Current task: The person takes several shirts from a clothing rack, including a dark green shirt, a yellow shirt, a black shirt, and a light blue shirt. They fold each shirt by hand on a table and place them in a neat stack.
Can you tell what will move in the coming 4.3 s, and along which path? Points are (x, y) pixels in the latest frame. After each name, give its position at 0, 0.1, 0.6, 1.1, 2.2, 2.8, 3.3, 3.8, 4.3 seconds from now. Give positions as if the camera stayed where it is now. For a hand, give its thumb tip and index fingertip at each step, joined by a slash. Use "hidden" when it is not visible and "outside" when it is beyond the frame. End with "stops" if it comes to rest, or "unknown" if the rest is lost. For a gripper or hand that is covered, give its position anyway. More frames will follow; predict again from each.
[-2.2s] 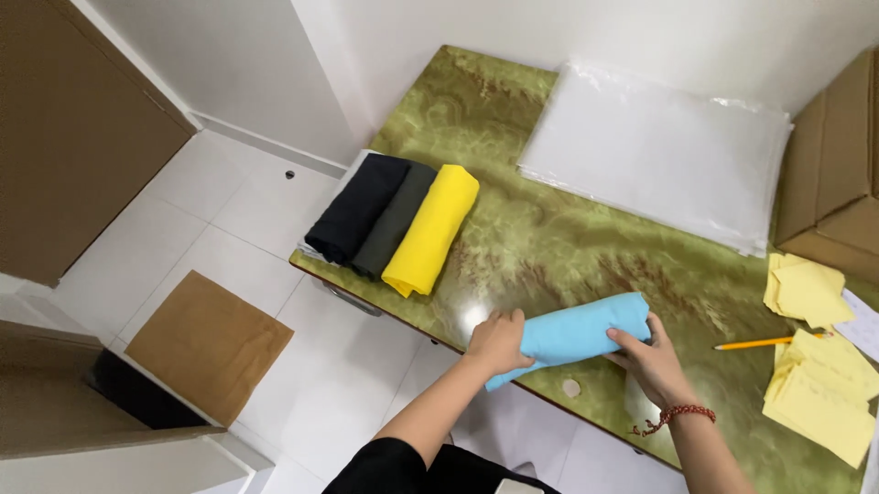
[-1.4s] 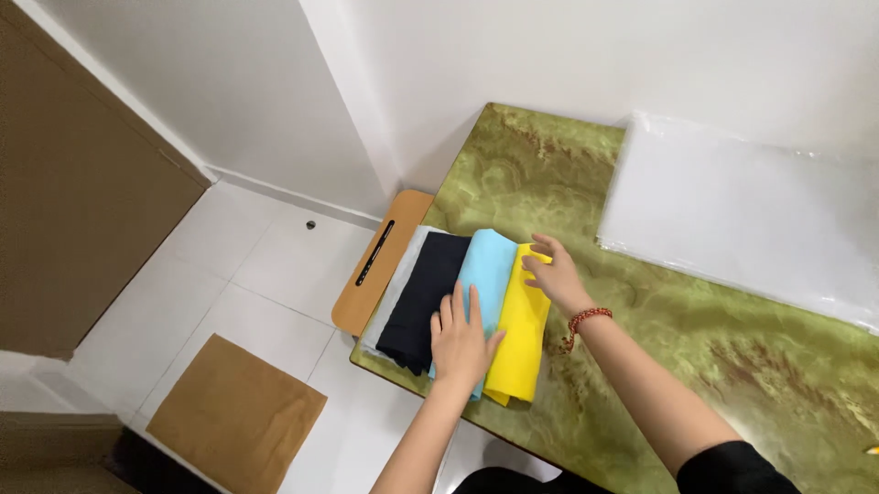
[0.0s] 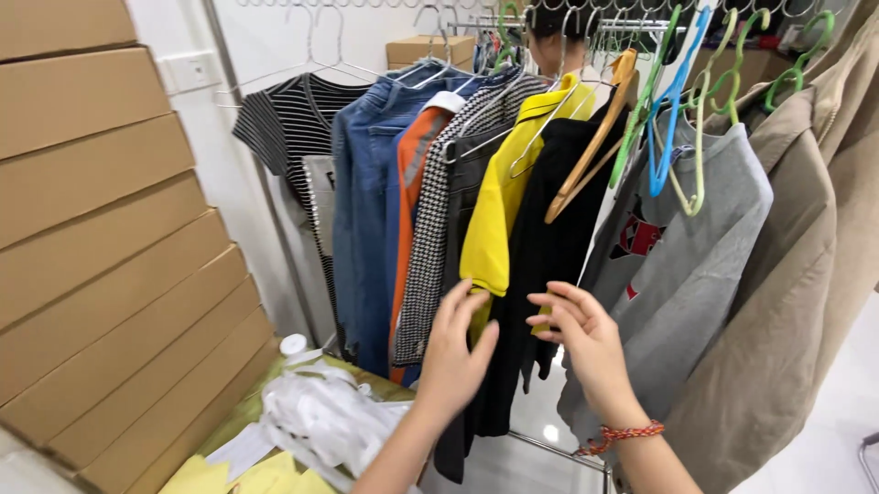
yellow polo shirt with black trim: (501, 206) (501, 206) (501, 206) (520, 228) (524, 225) (543, 272) (536, 279) (596, 318) (615, 421)
thin metal wire hanger: (563, 75) (563, 75) (563, 75) (563, 75) (530, 104) (563, 92) (563, 121) (567, 139) hidden
left hand: (492, 323)/(484, 292) (497, 270)/(488, 243) (524, 121)/(509, 104) (529, 177)/(534, 160) (533, 205)/(525, 188) (553, 197)/(551, 194) (541, 209)/(534, 211) (600, 265)/(602, 253) (553, 423)/(546, 397)
right hand: (554, 307)/(547, 284) (572, 284)/(566, 257) (577, 142)/(570, 115) (525, 127)/(528, 125) (529, 88)/(515, 115) (618, 22)/(620, 33) (581, 139)/(573, 135) (634, 243)/(625, 245) (656, 277)/(645, 282)

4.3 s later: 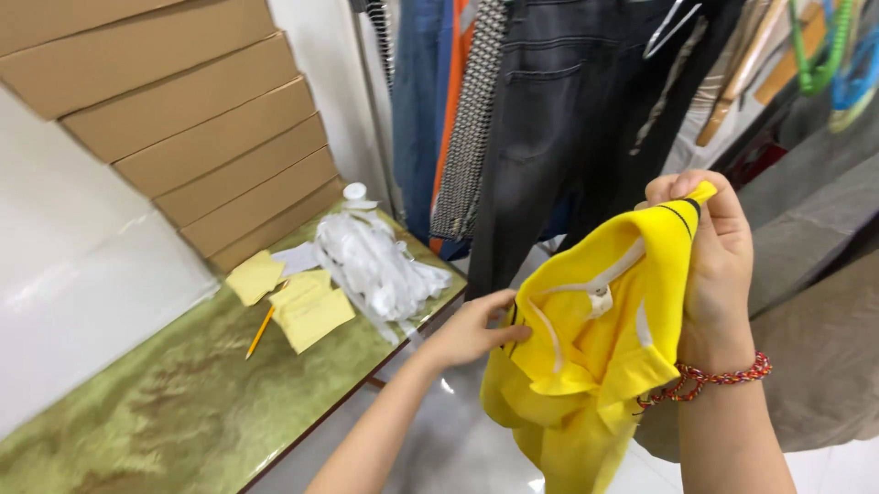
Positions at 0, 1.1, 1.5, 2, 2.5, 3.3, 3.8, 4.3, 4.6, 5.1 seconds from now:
yellow polo shirt with black trim: (591, 350) (433, 489) outside outside outside outside outside outside outside outside
left hand: (527, 328)/(533, 304) (327, 422)/(347, 400) outside outside outside outside outside outside outside/(330, 487) outside
right hand: (691, 194)/(677, 200) (535, 419)/(513, 414) outside outside outside outside outside outside outside (319, 452)/(341, 440)

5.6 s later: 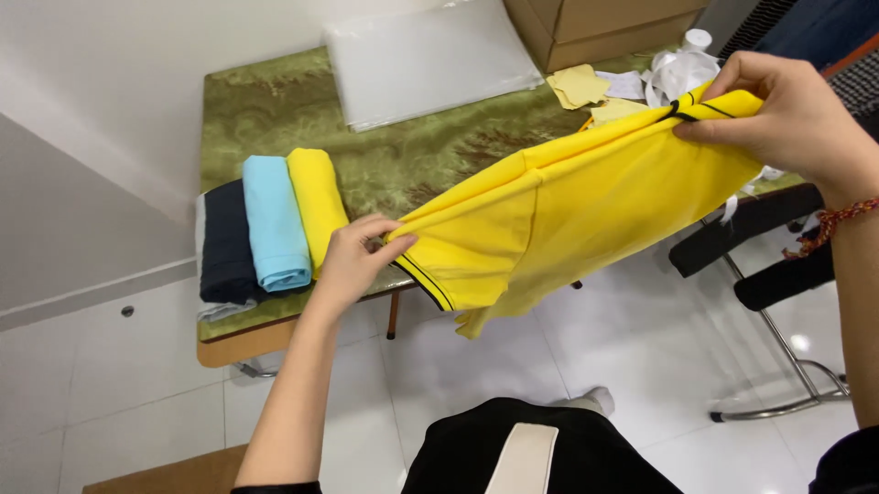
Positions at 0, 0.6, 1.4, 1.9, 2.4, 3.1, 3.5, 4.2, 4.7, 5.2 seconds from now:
yellow polo shirt with black trim: (570, 220) (483, 106) (442, 104) (439, 110) (456, 96) (451, 127) (454, 141) (466, 174) (477, 199) (479, 220)
left hand: (414, 237)/(414, 236) (310, 118)/(319, 128) (362, 114)/(348, 86) (371, 116)/(378, 77) (430, 84)/(424, 73) (407, 94)/(407, 81) (408, 110)/(410, 97) (422, 156)/(419, 114) (441, 188)/(440, 163) (445, 203)/(438, 189)
right hand: (681, 127)/(714, 106) outside (446, 32)/(438, 17) (422, 118)/(409, 108) (473, 47)/(484, 49) (475, 85)/(471, 84) (474, 101)/(471, 91) (489, 137)/(480, 114) (510, 171)/(500, 143) (503, 189)/(489, 163)

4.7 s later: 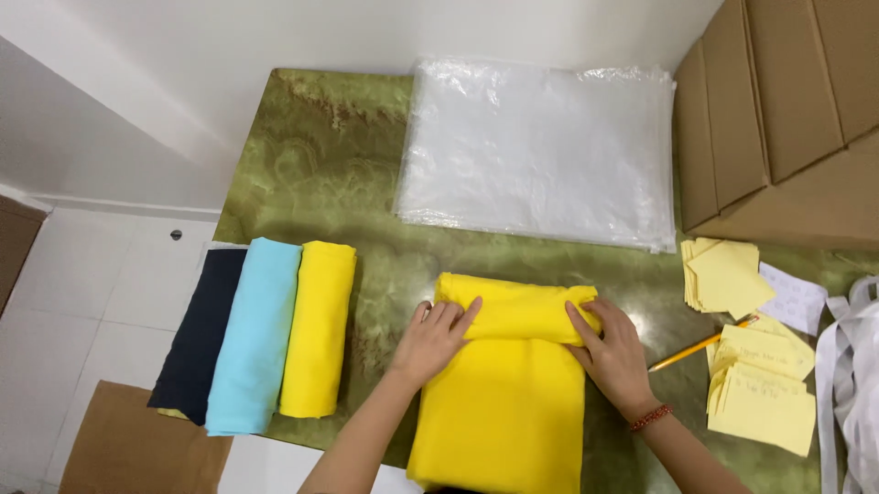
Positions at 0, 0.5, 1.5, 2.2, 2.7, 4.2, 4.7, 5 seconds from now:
yellow polo shirt with black trim: (505, 368) (498, 392) (495, 405) (493, 399) (513, 377) (197, 321) (137, 346) (151, 339)
left hand: (470, 331)/(480, 301) (464, 360)/(461, 341) (451, 366)/(464, 327) (467, 373)/(461, 347) (495, 420)/(481, 357) (154, 336)/(163, 321) (127, 308)/(155, 298) (164, 338)/(162, 291)
right hand: (566, 342)/(567, 304) (548, 356)/(547, 307) (530, 380)/(533, 343) (542, 381)/(531, 337) (552, 376)/(586, 349) (244, 243)/(266, 228) (299, 279)/(317, 265) (241, 328)/(253, 310)

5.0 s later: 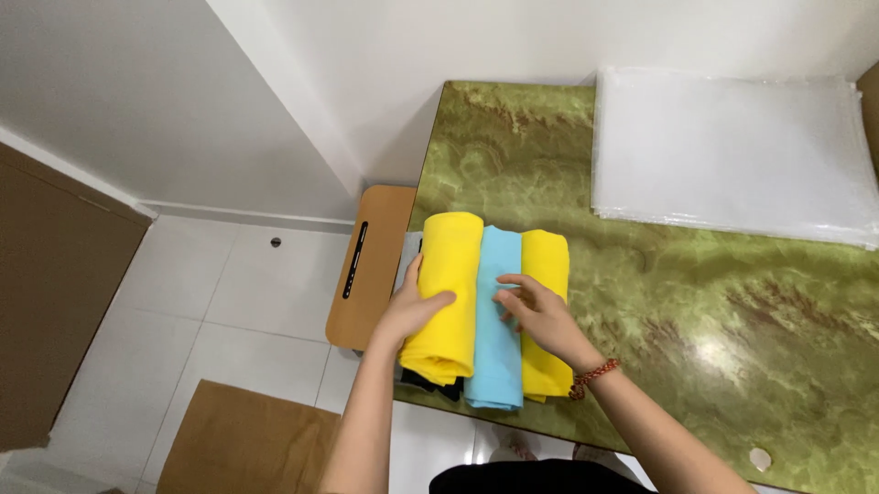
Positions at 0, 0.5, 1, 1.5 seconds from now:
yellow polo shirt with black trim: (445, 295) (457, 294) (457, 288) (465, 300)
left hand: (460, 294)/(421, 258) (466, 294)/(424, 259) (426, 266)/(423, 266) (506, 237)/(478, 196)
right hand: (502, 293)/(499, 279) (452, 305)/(452, 273) (448, 302)/(451, 267) (552, 259)/(567, 224)

